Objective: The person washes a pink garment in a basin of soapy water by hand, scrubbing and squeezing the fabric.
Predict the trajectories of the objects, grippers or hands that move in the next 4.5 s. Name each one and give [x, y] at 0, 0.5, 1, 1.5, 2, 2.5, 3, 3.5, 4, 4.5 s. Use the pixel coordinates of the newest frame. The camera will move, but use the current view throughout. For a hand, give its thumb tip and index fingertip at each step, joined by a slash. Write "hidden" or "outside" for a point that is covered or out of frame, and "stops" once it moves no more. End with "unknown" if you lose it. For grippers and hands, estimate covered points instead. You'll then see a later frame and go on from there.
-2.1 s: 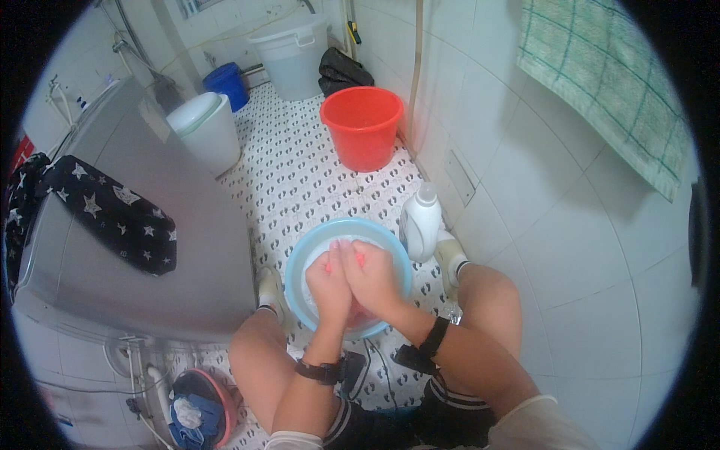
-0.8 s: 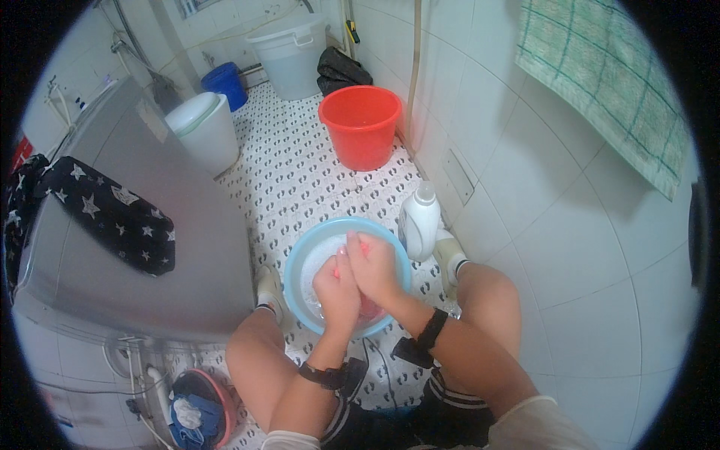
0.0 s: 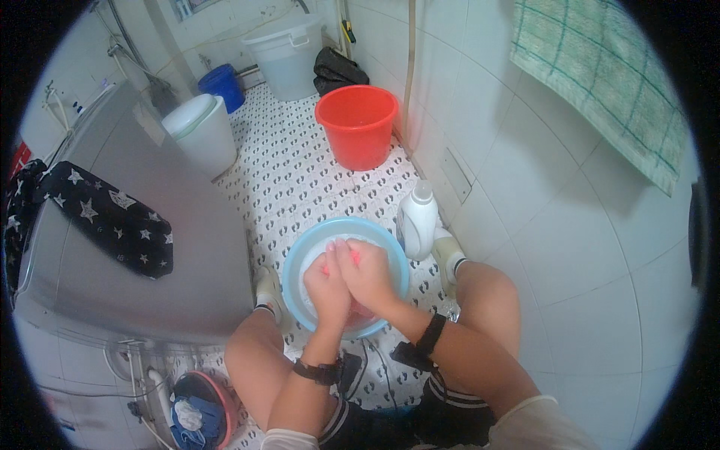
pink garment: [359, 310] [357, 310] [366, 304] [364, 306] [352, 312] [358, 312] [368, 304] [356, 312] [357, 293] [359, 288]
left hand: [330, 247]/[342, 269] [334, 247]/[346, 266] [337, 250]/[349, 272] [336, 248]/[348, 270] [327, 246]/[338, 269] [333, 248]/[346, 266] [343, 249]/[357, 268] [330, 247]/[344, 266] [328, 243]/[337, 267] [343, 280]/[334, 274]
right hand: [340, 242]/[345, 259] [341, 242]/[344, 258] [349, 231]/[349, 248] [347, 237]/[349, 252] [340, 243]/[344, 257] [345, 239]/[349, 257] [349, 233]/[351, 249] [338, 247]/[344, 260] [350, 230]/[358, 245] [373, 245]/[383, 248]

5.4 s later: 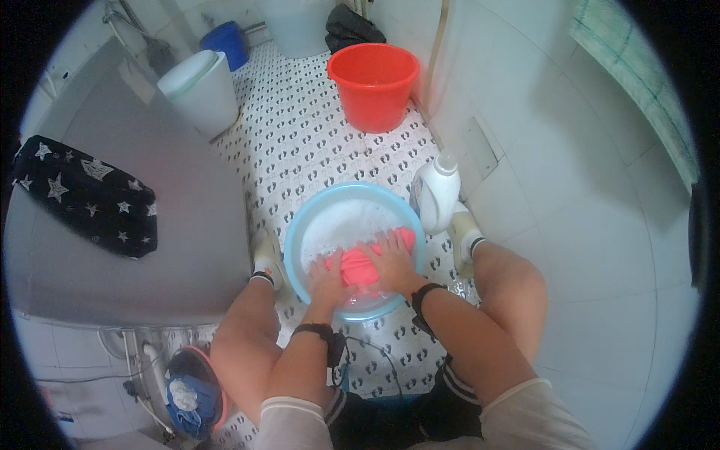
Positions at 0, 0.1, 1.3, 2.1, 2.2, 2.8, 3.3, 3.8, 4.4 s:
pink garment: [360, 265] [360, 267] [361, 272] [368, 263] [367, 261] [363, 246] [359, 246] [361, 268] [358, 257]
left hand: [356, 287]/[340, 250] [359, 287]/[340, 253] [340, 259]/[335, 254] [365, 266]/[355, 236] [365, 267]/[354, 238] [316, 221]/[320, 218] [326, 208]/[330, 207] [338, 277]/[335, 261] [317, 236]/[321, 234]
right hand: [370, 285]/[360, 243] [368, 285]/[362, 245] [369, 258]/[373, 247] [365, 231]/[364, 223] [368, 227]/[367, 217] [406, 207]/[408, 191] [374, 220]/[366, 210] [389, 265]/[389, 240] [388, 252]/[391, 233]

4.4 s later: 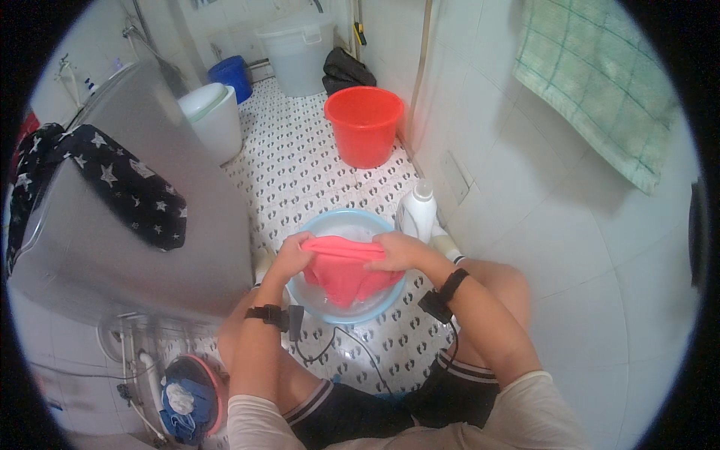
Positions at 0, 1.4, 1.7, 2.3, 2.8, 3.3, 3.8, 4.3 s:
pink garment: [349, 268] [363, 275] [364, 282] [362, 288] [363, 283] [365, 284] [358, 290] [353, 291]
left hand: [315, 250]/[318, 249] [344, 217]/[350, 238] [344, 217]/[350, 232] [334, 217]/[346, 237] [334, 221]/[344, 241] [334, 221]/[344, 242] stops
right hand: [374, 263]/[377, 248] [356, 211]/[361, 224] [356, 212]/[361, 225] [350, 220]/[357, 231] [348, 219]/[353, 227] [347, 217]/[351, 228] [345, 218]/[354, 232] [348, 219]/[354, 234]

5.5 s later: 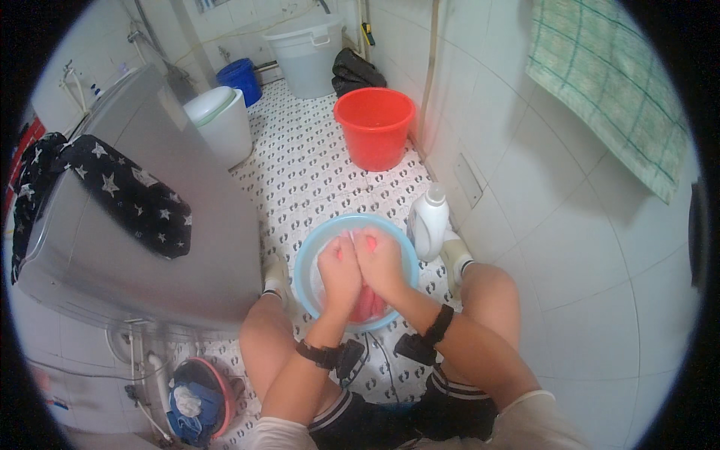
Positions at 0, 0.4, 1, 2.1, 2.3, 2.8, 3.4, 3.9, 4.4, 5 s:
pink garment: [368, 300] [369, 302] [364, 303] [370, 301] [355, 307] [368, 302] [368, 302] [369, 301] [354, 307] [359, 306]

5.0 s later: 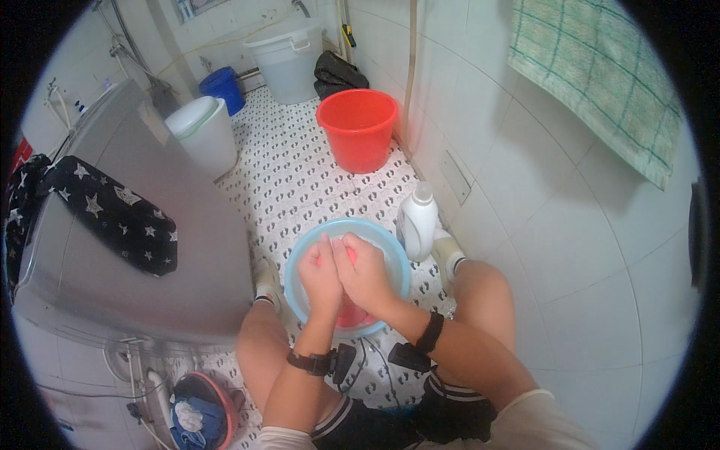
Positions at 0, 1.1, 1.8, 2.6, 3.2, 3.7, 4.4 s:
pink garment: [352, 313] [360, 306] [356, 314] [370, 306] stops
left hand: [326, 237]/[339, 258] [328, 214]/[342, 240] [323, 219]/[335, 245] [339, 219]/[351, 244] [343, 223]/[353, 250] [330, 224]/[343, 247] [326, 224]/[342, 251]
right hand: [339, 239]/[344, 251] [348, 212]/[349, 229] [343, 224]/[347, 241] [359, 216]/[363, 231] [358, 219]/[361, 234] [348, 223]/[353, 238] [350, 223]/[355, 237]

